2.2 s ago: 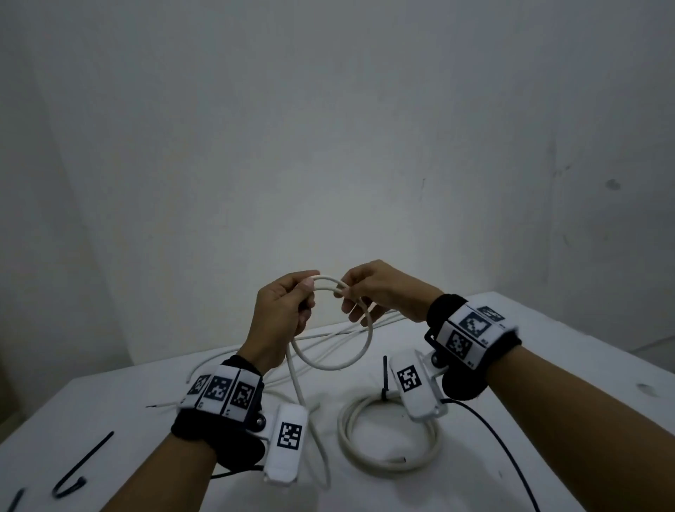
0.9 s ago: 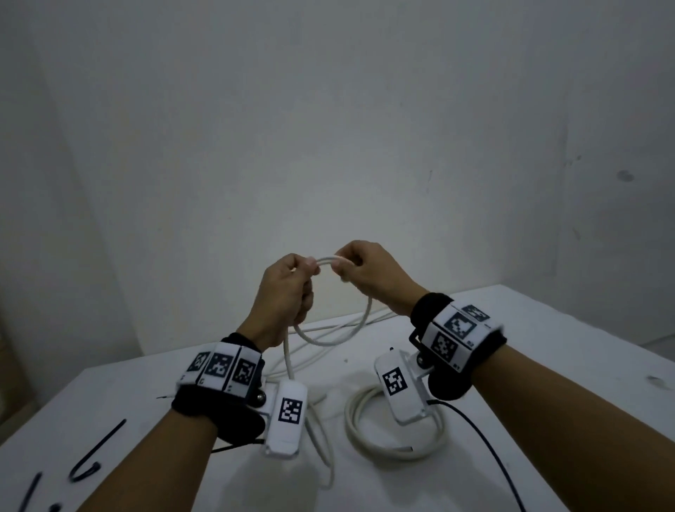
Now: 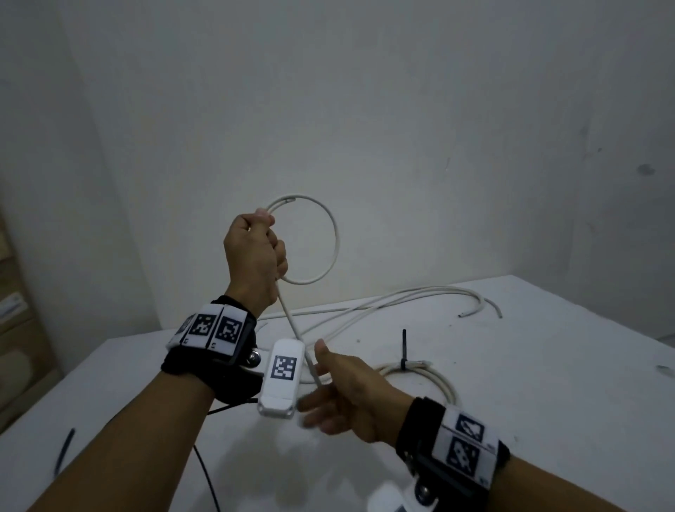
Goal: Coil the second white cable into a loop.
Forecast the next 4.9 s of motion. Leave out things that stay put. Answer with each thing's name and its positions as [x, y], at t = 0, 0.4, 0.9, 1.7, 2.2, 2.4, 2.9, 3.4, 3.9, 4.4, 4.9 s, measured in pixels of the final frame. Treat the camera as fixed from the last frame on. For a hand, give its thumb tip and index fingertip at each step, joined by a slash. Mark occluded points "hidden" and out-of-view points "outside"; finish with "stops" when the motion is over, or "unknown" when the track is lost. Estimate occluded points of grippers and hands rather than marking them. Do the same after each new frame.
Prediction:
white cable: [301, 282] [287, 324] [289, 362] [322, 357] [336, 359] [336, 364] [349, 349] [353, 335] [348, 330] [339, 267] [298, 293]
left hand: [259, 210]/[270, 223] [247, 245]/[255, 257] [232, 272]/[242, 287] [286, 277]/[293, 292] [305, 266]/[313, 282] [310, 261]/[317, 273] [317, 252]/[322, 267] [324, 245]/[325, 263] [330, 224]/[342, 249] [288, 162]/[305, 188] [227, 195]/[247, 219]
right hand: [320, 341]/[311, 375] [325, 347]/[330, 335] [376, 310]/[372, 309] [338, 246]/[323, 256] [359, 269]/[345, 259] [362, 275]/[343, 266] [374, 256]/[353, 250] [369, 250]/[360, 249] [369, 235]/[368, 250] [348, 294]/[333, 320] [341, 296]/[350, 283]

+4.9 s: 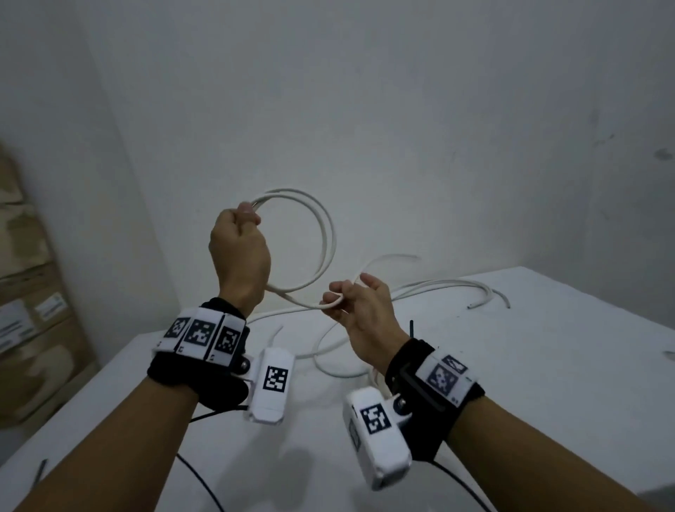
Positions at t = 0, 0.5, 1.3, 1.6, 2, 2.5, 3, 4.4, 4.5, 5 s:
white cable: [306, 285] [312, 323] [331, 352] [334, 354] [338, 356] [343, 358] [347, 359] [345, 370] stops
left hand: [239, 199]/[258, 219] [256, 235]/[269, 256] [304, 258]/[309, 277] [310, 261]/[312, 275] [314, 258]/[315, 270] [319, 263]/[318, 275] [323, 264]/[321, 252] [322, 267]/[328, 284] [320, 268]/[329, 284] [327, 272]/[327, 277]
right hand: [345, 288]/[354, 275] [359, 270]/[352, 256] [362, 273]/[349, 262] [364, 281]/[353, 281] [359, 279]/[353, 295] [356, 285]/[361, 283] [358, 268]/[368, 285] [389, 256]/[387, 267] [401, 252]/[394, 265] [366, 269]/[358, 280]

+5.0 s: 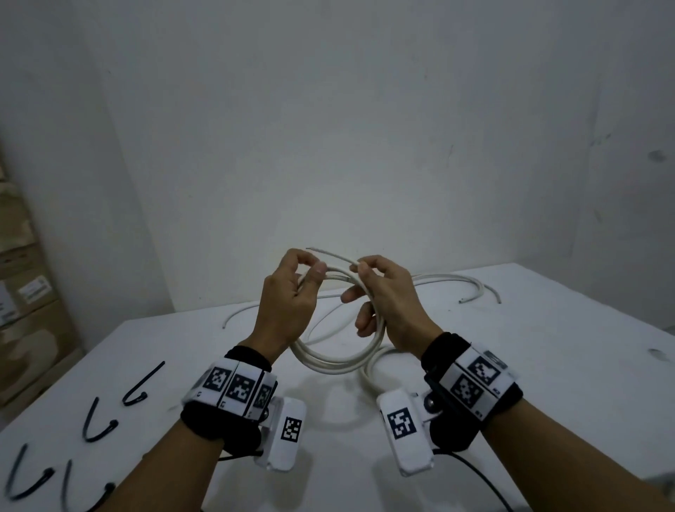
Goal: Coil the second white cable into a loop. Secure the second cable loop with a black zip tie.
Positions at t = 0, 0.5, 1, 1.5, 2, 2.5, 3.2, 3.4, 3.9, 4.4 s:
white cable: [335, 365] [333, 366] [331, 364] [326, 365] [323, 374] [264, 390] [66, 445] [28, 467] [81, 448] [215, 394]
black zip tie: [67, 496] [67, 496] [67, 496] [67, 496] [67, 496] [67, 496] [67, 496] [67, 496] [143, 468] [252, 465]
left hand: [320, 261]/[320, 265] [318, 260]/[325, 277] [325, 263]/[314, 286] [309, 257]/[312, 269] [306, 274]/[309, 283] [250, 293]/[254, 301] [49, 339]/[48, 345] [15, 356]/[0, 365] [63, 337]/[53, 345] [199, 298]/[186, 309]
right hand: [360, 259]/[351, 270] [342, 263]/[343, 287] [341, 259]/[337, 274] [328, 266]/[330, 257] [325, 274]/[328, 271] [271, 296]/[265, 294] [130, 443]/[127, 442] outside/[95, 490] [180, 472]/[191, 473] [267, 476]/[272, 468]

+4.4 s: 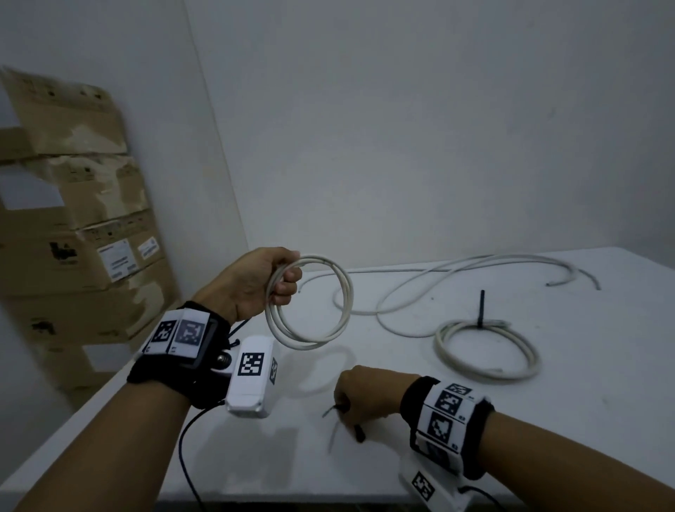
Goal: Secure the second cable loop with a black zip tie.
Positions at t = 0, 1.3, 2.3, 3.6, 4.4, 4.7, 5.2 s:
white cable: [311, 342] [376, 341] [399, 337] [400, 338] [412, 357] [426, 367] [434, 358]
black zip tie: [341, 409] [380, 253] [418, 242] [425, 253] [431, 281] [430, 270] [446, 245]
left hand: [296, 255]/[288, 264] [376, 253]/[383, 258] [410, 252]/[427, 254] [413, 255]/[427, 267] [415, 270]/[430, 283] [425, 248]/[425, 261] [444, 272]/[430, 278]
right hand: [351, 422]/[355, 416] [399, 277]/[396, 281] [428, 243]/[415, 261] [434, 244]/[420, 266] [419, 252]/[421, 258] [424, 245]/[426, 251] [437, 204]/[442, 213]

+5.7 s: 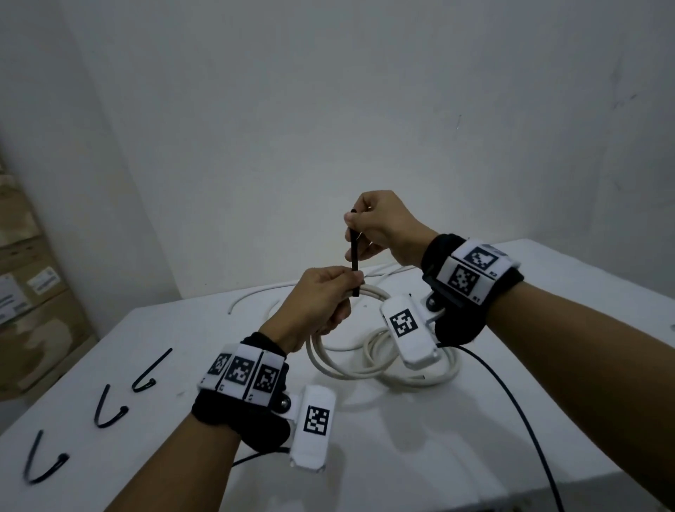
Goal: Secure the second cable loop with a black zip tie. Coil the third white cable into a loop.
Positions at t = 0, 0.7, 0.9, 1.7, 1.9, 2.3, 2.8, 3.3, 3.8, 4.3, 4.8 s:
white cable: [351, 374] [365, 372] [378, 361] [413, 362] [416, 364] [420, 378] [419, 376] [413, 371] [406, 357] stops
black zip tie: [354, 253] [346, 245] [341, 244] [397, 276] [403, 287] [408, 302] stops
white cable: [379, 291] [379, 291] [379, 291] [379, 291] [379, 291] [379, 291] [379, 291] [379, 291] [379, 291] [379, 291] [385, 238]
left hand: [359, 272]/[359, 292] [351, 268]/[343, 282] [355, 263]/[350, 279] [385, 328]/[384, 336] [396, 340]/[384, 331] [394, 348]/[390, 339] [396, 344]/[382, 342] [374, 326]/[376, 321] [390, 329]/[391, 325] [366, 291]/[358, 289] [356, 262]/[354, 266]
right hand: [347, 213]/[354, 218] [357, 217]/[360, 238] [380, 287]/[380, 284] [443, 309]/[437, 317] [434, 322]/[430, 309] [440, 338]/[441, 330] [440, 332]/[439, 327] [444, 342]/[460, 350] [448, 322]/[445, 313] [421, 275]/[417, 279] [393, 265]/[383, 248]

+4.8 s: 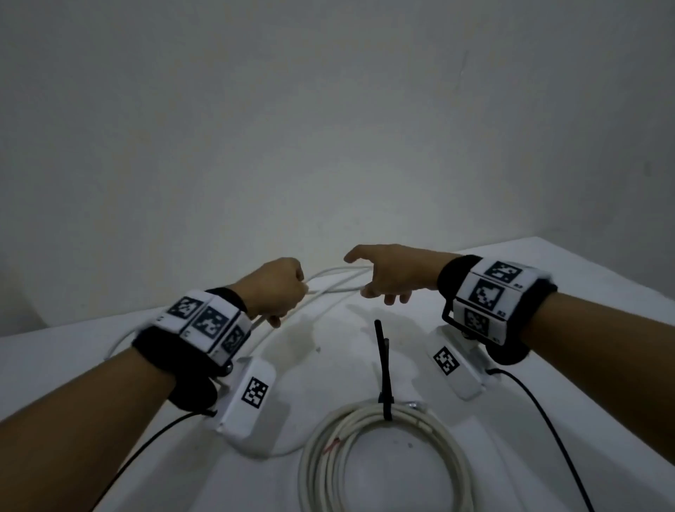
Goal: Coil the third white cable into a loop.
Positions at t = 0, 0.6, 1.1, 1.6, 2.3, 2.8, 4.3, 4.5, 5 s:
left hand: [302, 284]/[300, 290] outside [86, 157]/[70, 166] outside outside outside/[20, 157] [131, 242]/[162, 286] [116, 250]/[151, 290] [125, 242]/[141, 293]
right hand: [361, 290]/[345, 260] [416, 201]/[418, 213] [442, 107]/[449, 135] [259, 370]/[234, 401] [124, 197]/[162, 146] [253, 155]/[307, 186] [297, 240]/[331, 230] [293, 222]/[327, 228] [281, 232]/[318, 262]

